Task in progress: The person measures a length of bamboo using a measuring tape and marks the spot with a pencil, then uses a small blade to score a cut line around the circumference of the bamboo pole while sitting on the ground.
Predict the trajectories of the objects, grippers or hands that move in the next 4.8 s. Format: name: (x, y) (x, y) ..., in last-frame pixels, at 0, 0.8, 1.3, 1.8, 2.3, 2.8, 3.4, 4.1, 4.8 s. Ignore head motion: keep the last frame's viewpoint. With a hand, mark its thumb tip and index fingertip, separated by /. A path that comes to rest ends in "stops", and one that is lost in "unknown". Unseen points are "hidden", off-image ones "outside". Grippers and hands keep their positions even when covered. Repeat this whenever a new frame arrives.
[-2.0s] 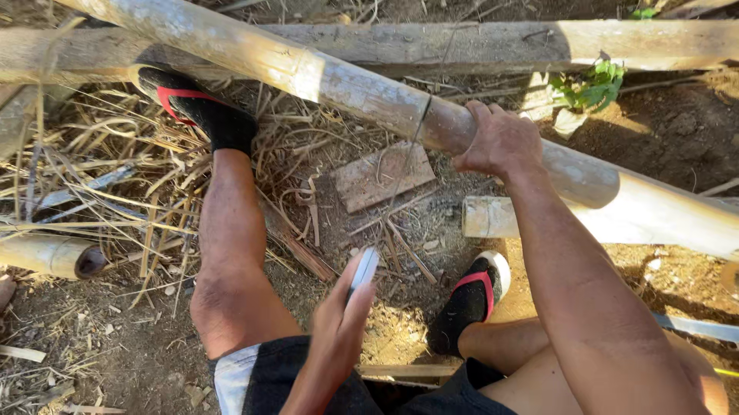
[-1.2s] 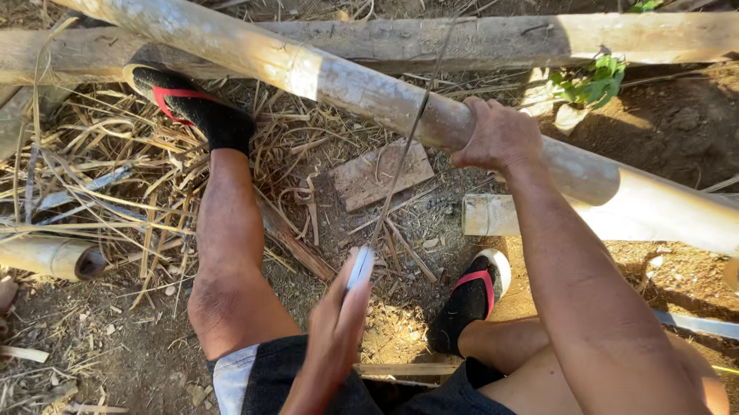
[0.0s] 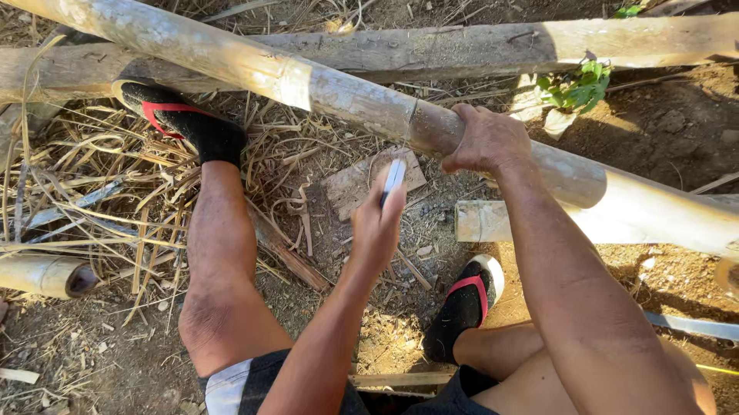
hand saw with white and black handle: (396, 171) (346, 293) (364, 254) (404, 144) (325, 342) (391, 172) (406, 143) (388, 184) (403, 139)
left hand: (394, 202)/(385, 183) (339, 308)/(336, 279) (354, 292)/(349, 263) (406, 169)/(398, 148) (329, 352)/(322, 318) (388, 200)/(381, 183) (401, 172)/(390, 154) (384, 202)/(379, 187) (407, 153)/(407, 154)

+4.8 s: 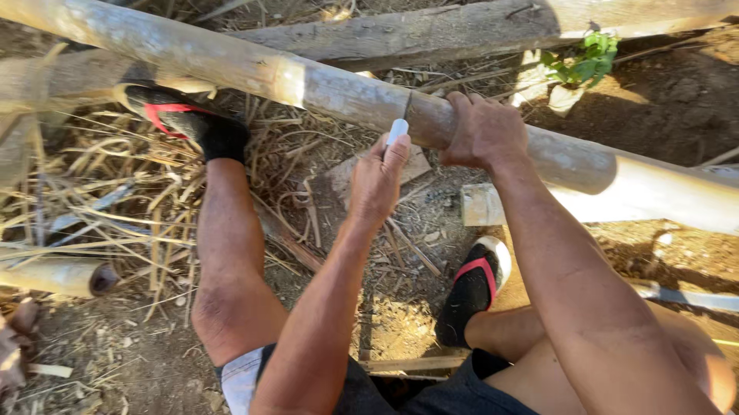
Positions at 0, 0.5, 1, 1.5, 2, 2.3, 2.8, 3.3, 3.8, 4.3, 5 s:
hand saw with white and black handle: (398, 129) (345, 309) (399, 142) (351, 300) (399, 131) (391, 162) (370, 222) (357, 274) (399, 127) (335, 330) (334, 333)
left hand: (403, 143)/(405, 144) (352, 327)/(349, 297) (397, 156)/(392, 149) (354, 302)/(348, 280) (401, 141)/(399, 131) (384, 182)/(382, 169) (367, 245)/(359, 227) (358, 300)/(357, 269) (401, 138)/(399, 132) (333, 333)/(334, 309) (337, 343)/(333, 313)

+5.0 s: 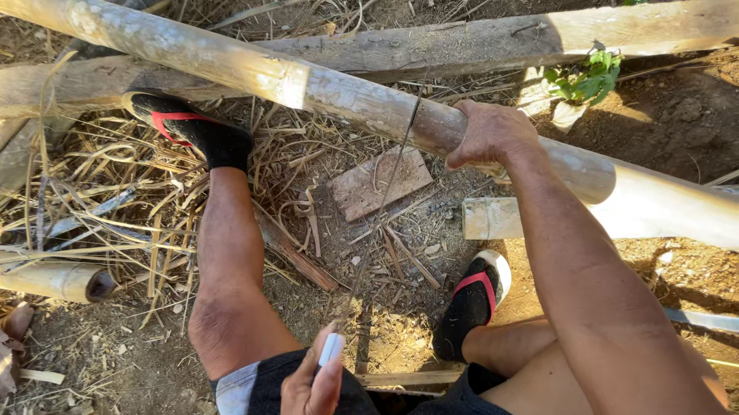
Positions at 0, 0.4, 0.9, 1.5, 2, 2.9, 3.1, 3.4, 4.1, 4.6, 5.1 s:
hand saw with white and black handle: (333, 345) (399, 148) (368, 251) (343, 329) (402, 147) (398, 155) (357, 274) (365, 248) (331, 334) (392, 163) (404, 179)
long bamboo pole: (390, 112) (388, 110) (393, 105) (391, 112) (391, 111) (391, 109) (388, 107) (390, 111) (388, 107) (428, 113) (414, 128)
left hand: (335, 355)/(332, 324) (395, 168)/(390, 156) (368, 275)/(358, 251) (342, 337)/(335, 305) (399, 166)/(393, 155) (392, 177)/(388, 171) (352, 299)/(346, 275) (364, 263)/(358, 248) (338, 339)/(331, 312) (395, 180)/(388, 162) (408, 192)/(399, 177)
right hand: (453, 172)/(458, 118) (451, 170)/(456, 115) (454, 167)/(461, 111) (455, 168)/(456, 111) (456, 168)/(459, 111) (454, 167)/(458, 113) (453, 166)/(455, 113) (456, 165)/(459, 118) (453, 167)/(458, 114) (478, 172)/(483, 108) (490, 194)/(492, 134)

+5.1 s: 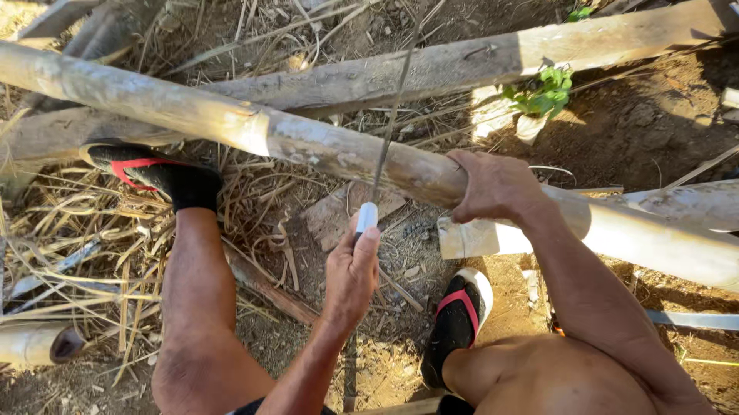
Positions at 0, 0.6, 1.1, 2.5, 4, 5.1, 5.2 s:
hand saw with white and black handle: (367, 214) (373, 225) (398, 208) outside (402, 170) (387, 217) (367, 289)
long bamboo pole: (375, 160) (366, 155) (383, 147) (379, 147) (384, 143) (376, 142) (376, 145)
left hand: (370, 229)/(363, 211) (382, 244)/(375, 222) (396, 227)/(382, 202) outside/(324, 383) (403, 181)/(410, 174) (390, 243)/(384, 225) (363, 320)/(351, 286)
right hand: (456, 221)/(453, 160) (460, 222)/(466, 157) (478, 211)/(487, 148) stops

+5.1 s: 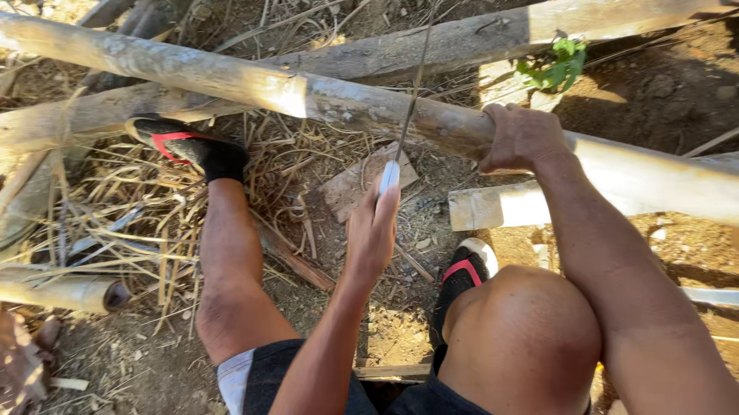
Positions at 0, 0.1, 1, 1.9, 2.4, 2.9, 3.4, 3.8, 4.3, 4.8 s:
hand saw with white and black handle: (390, 174) (371, 241) (341, 347) (337, 343) (383, 211) (386, 191) (398, 148) (384, 214) (384, 223) (339, 361)
left hand: (391, 194)/(389, 185) (365, 264)/(358, 240) (342, 340)/(338, 312) (343, 346)/(337, 317) (381, 234)/(379, 225) (386, 216)/(377, 197) (394, 166)/(395, 146) (382, 244)/(378, 218) (383, 245)/(377, 220) (346, 344)/(336, 319)

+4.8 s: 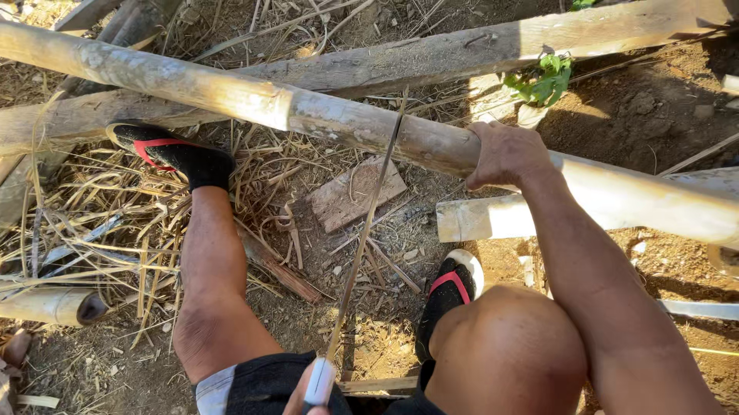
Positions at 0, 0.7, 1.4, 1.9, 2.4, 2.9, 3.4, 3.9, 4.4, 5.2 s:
hand saw with white and black handle: (321, 371) (383, 161) (383, 150) (305, 400) (377, 186) (366, 218) (354, 251) (385, 152) (315, 374) (365, 210)
left hand: (328, 353)/(319, 327) (383, 181)/(380, 168) (385, 172)/(386, 159) (311, 364)/(306, 322) (373, 217)/(372, 210) (364, 248)/(353, 223) (345, 298)/(341, 270) (382, 180)/(379, 169) (323, 357)/(321, 320) (365, 255)/(350, 229)
right hand: (469, 190)/(472, 135) (461, 188)/(469, 133) (464, 188)/(475, 131) (461, 190)/(471, 132) (462, 193)/(474, 134) (463, 185)/(475, 134) (456, 198)/(471, 142) (457, 191)/(469, 135) (459, 197)/(472, 144) (456, 214)/(465, 162)

